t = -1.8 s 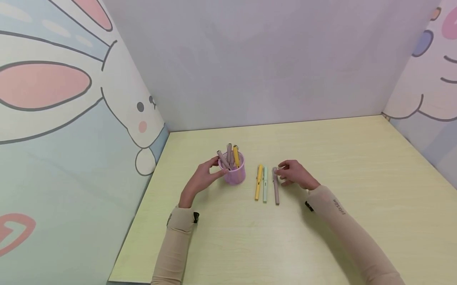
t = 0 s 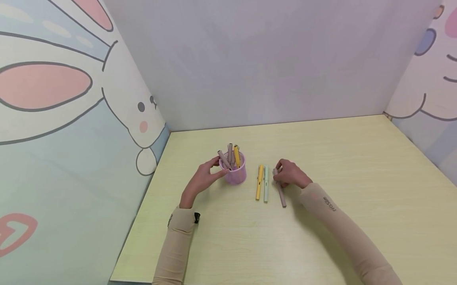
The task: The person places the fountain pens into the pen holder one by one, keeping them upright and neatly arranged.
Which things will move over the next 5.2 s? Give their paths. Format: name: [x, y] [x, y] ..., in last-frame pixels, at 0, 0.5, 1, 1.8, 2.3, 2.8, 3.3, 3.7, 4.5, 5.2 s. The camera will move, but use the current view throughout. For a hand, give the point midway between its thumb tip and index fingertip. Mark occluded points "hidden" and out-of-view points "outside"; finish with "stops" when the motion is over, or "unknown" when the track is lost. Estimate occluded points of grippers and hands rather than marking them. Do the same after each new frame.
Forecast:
grayish mauve fountain pen: [280, 188] [281, 188] [281, 187] [277, 175] [275, 169] [271, 163] [266, 160] [261, 158] [252, 149] [247, 144]
right hand: [277, 176] [277, 176] [278, 174] [279, 161] [278, 155] [275, 149] [270, 145] [265, 143] [256, 135] [253, 131]

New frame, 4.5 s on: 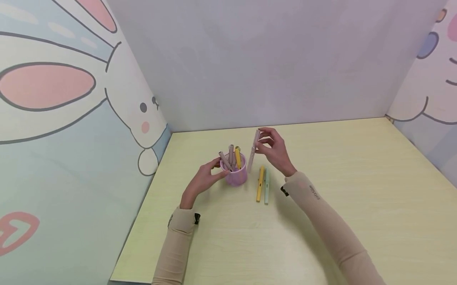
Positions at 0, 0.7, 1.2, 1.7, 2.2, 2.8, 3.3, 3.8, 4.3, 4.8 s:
grayish mauve fountain pen: [253, 150] [248, 145] [245, 146] [243, 151] [242, 162] stops
right hand: [258, 137] [255, 132] [251, 134] [246, 139] [249, 140] [263, 141] [271, 144] [278, 147] [281, 154] [279, 163]

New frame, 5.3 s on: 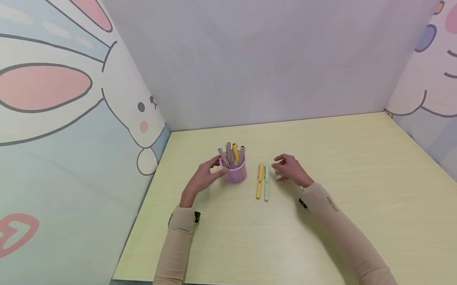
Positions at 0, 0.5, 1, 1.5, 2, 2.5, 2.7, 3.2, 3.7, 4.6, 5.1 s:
mint green fountain pen: [266, 183] [266, 183] [266, 183] [266, 183] [266, 184] [267, 184] [267, 183] [270, 183] [270, 179] [269, 168] [267, 161]
right hand: [275, 164] [274, 166] [270, 169] [267, 170] [266, 170] [266, 172] [267, 172] [269, 171] [270, 167] [271, 155] [270, 147]

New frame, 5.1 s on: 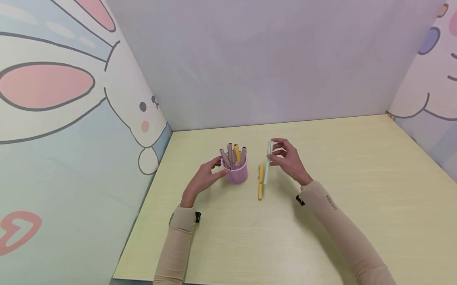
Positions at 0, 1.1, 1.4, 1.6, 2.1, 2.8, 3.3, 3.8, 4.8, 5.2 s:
mint green fountain pen: [268, 162] [259, 156] [256, 153] [253, 152] [248, 148] [246, 146] [245, 149] [240, 162] stops
right hand: [271, 148] [261, 142] [258, 139] [256, 138] [251, 135] [251, 133] [249, 137] [250, 141] [262, 142] [266, 144]

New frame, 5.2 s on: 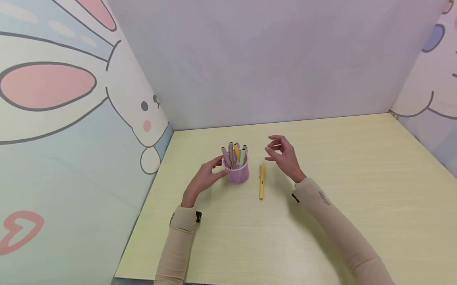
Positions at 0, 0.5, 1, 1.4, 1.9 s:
right hand: [268, 143] [273, 148] [274, 155] [272, 160] [270, 163]

